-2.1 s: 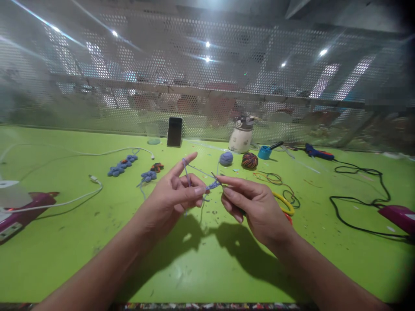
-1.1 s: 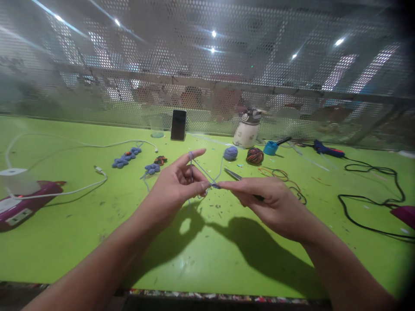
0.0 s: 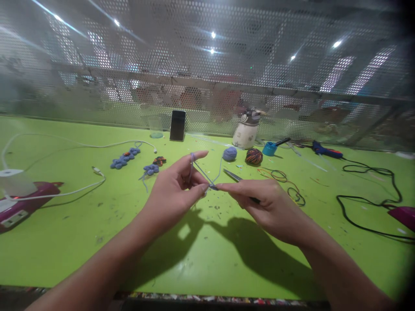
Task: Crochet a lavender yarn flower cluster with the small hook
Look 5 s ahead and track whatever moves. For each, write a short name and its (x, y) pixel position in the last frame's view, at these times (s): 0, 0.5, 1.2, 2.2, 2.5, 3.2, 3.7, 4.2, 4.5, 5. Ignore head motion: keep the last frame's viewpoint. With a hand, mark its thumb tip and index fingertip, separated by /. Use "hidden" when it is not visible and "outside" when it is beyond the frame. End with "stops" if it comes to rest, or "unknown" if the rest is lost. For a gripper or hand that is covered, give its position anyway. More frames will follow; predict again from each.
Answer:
small crochet hook with green handle: (233, 192) (233, 191) (223, 193) (228, 187) (232, 187) (233, 190) (229, 193) (229, 193) (227, 202) (228, 191)
small lavender crochet piece: (213, 187) (212, 184) (214, 180) (212, 180) (216, 177) (215, 182) (215, 185) (216, 186) (213, 197) (217, 182)
left hand: (212, 186)/(207, 153) (206, 184)/(213, 157) (219, 186)/(195, 150) (210, 184)/(211, 171) (211, 186)/(213, 173) (214, 191)/(199, 154) (218, 184)/(191, 145) (218, 190)/(203, 150) (215, 200)/(212, 155) (219, 186)/(198, 146)
right hand: (237, 196)/(215, 190) (235, 196)/(213, 186) (218, 188)/(212, 179) (229, 192)/(215, 180) (227, 186)/(218, 174) (227, 190)/(216, 176) (224, 194)/(211, 182) (223, 192)/(213, 181) (216, 200)/(208, 193) (222, 184)/(217, 179)

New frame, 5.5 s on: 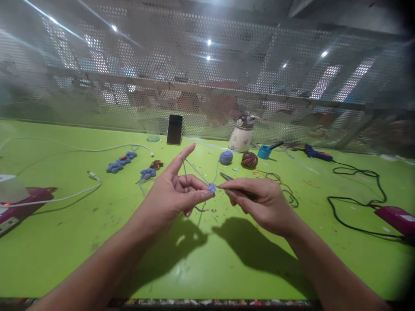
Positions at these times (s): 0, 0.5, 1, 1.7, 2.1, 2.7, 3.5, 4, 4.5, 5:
small crochet hook with green handle: (237, 192) (240, 192) (240, 194) (239, 195) (233, 195) (228, 194) (227, 195) (226, 199) (230, 191) (227, 191)
left hand: (219, 194)/(191, 147) (216, 193)/(193, 149) (214, 189)/(197, 153) (213, 191)/(199, 155) (215, 194)/(203, 157) (217, 193)/(198, 154) (217, 191)/(203, 160) (213, 196)/(218, 165) (218, 190)/(201, 159) (213, 188)/(200, 161)
right hand: (229, 193)/(218, 192) (233, 193)/(223, 193) (232, 195)/(223, 193) (233, 197)/(224, 196) (227, 196)/(218, 198) (224, 192)/(210, 179) (220, 194)/(211, 184) (216, 194)/(208, 184) (223, 189)/(214, 177) (221, 189)/(213, 179)

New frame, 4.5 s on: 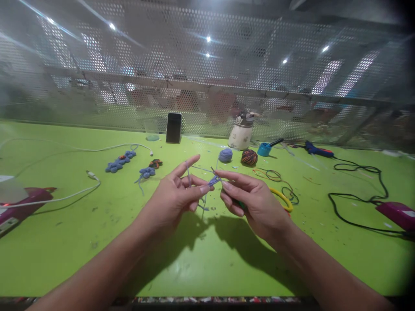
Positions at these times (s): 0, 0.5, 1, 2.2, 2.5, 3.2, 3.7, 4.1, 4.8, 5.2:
small lavender crochet piece: (213, 181) (211, 183) (212, 184) (209, 187) (207, 187) (208, 183) stops
left hand: (216, 188)/(199, 158) (211, 186)/(198, 159) (215, 187)/(199, 159) (209, 186)/(201, 158) (206, 186)/(199, 157) (210, 186)/(199, 156) (204, 181)/(198, 153) (205, 184)/(207, 170) (207, 184)/(208, 172) (206, 187)/(209, 175)
right hand: (221, 186)/(213, 175) (220, 187)/(211, 177) (220, 188)/(211, 178) (231, 196)/(208, 189) (219, 194)/(206, 188) (218, 192)/(207, 184) (226, 194)/(206, 186) (223, 193)/(209, 181) stops

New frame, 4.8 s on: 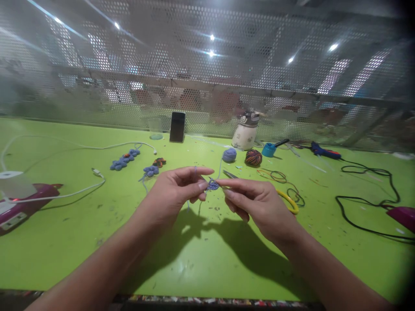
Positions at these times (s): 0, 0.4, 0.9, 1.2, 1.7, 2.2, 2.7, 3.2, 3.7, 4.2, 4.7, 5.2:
left hand: (212, 184)/(214, 172) (211, 187)/(214, 175) (211, 178)/(210, 164) (206, 175)/(208, 162) (214, 186)/(197, 151) (214, 187)/(208, 163) (214, 189)/(216, 173) (211, 187)/(214, 171) (212, 186)/(214, 167) (216, 190)/(212, 170) (213, 190)/(208, 166) (212, 189)/(211, 167)

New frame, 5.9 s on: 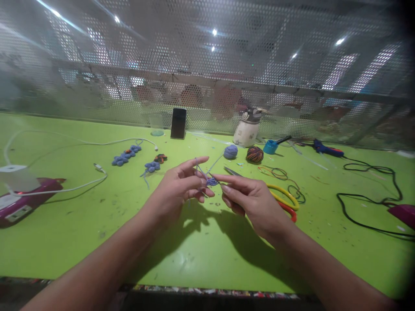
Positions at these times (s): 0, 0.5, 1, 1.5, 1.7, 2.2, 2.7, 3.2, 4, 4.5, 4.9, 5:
small crochet hook with green handle: (226, 189) (227, 191) (224, 193) (232, 186) (239, 185) (245, 184) (245, 184) (238, 186) (233, 186) (230, 187) (228, 191) (228, 191)
small lavender crochet piece: (211, 181) (214, 185) (214, 184) (217, 182) (216, 181) (216, 180) (215, 180) (216, 178) (216, 175) (217, 178) (217, 182) (216, 183)
left hand: (212, 181)/(209, 159) (221, 187)/(213, 165) (216, 186)/(217, 161) (219, 185)/(213, 153) (221, 185)/(213, 152) (220, 185)/(214, 153) (217, 181)/(214, 157) (219, 181)/(215, 159) (218, 179)/(212, 159) (219, 183)/(215, 162) (218, 178)/(215, 167) (220, 182)/(215, 167)
right hand: (220, 188)/(209, 177) (222, 191)/(209, 178) (214, 185)/(211, 182) (226, 187)/(217, 174) (232, 187)/(222, 178) (238, 184)/(227, 182) (239, 185)/(228, 182) (233, 186)/(223, 186) (228, 183)/(217, 169) (224, 184)/(213, 169) (221, 188)/(209, 176) (221, 187)/(209, 176)

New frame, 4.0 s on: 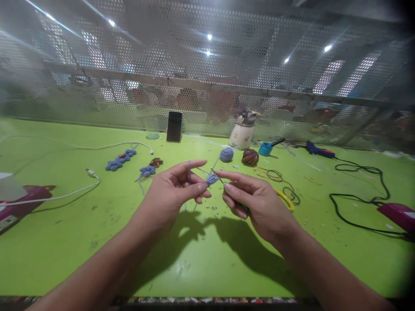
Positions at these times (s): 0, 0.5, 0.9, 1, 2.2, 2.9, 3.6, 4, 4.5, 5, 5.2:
small crochet hook with green handle: (229, 190) (226, 191) (224, 195) (224, 195) (226, 196) (227, 193) (229, 191) (230, 192) (228, 194) (220, 198) (221, 194)
small lavender crochet piece: (212, 179) (213, 182) (213, 187) (212, 187) (213, 187) (211, 184) (208, 187) (209, 186) (208, 188) (208, 183) (208, 182)
left hand: (213, 184)/(207, 163) (214, 188)/(211, 167) (214, 183)/(211, 171) (216, 186)/(211, 171) (208, 189)/(221, 175) (208, 191)/(210, 173) (207, 186)/(209, 170) (206, 185)/(210, 174) (202, 185)/(214, 176) (204, 181)/(204, 165) (208, 180)/(204, 164)
right hand: (223, 187)/(212, 173) (220, 189)/(209, 173) (217, 192)/(205, 180) (217, 192)/(205, 180) (217, 190)/(207, 182) (219, 190)/(209, 177) (228, 195)/(209, 188) (230, 194)/(208, 188) (227, 198)/(207, 189) (212, 191)/(205, 181) (215, 190)/(206, 181)

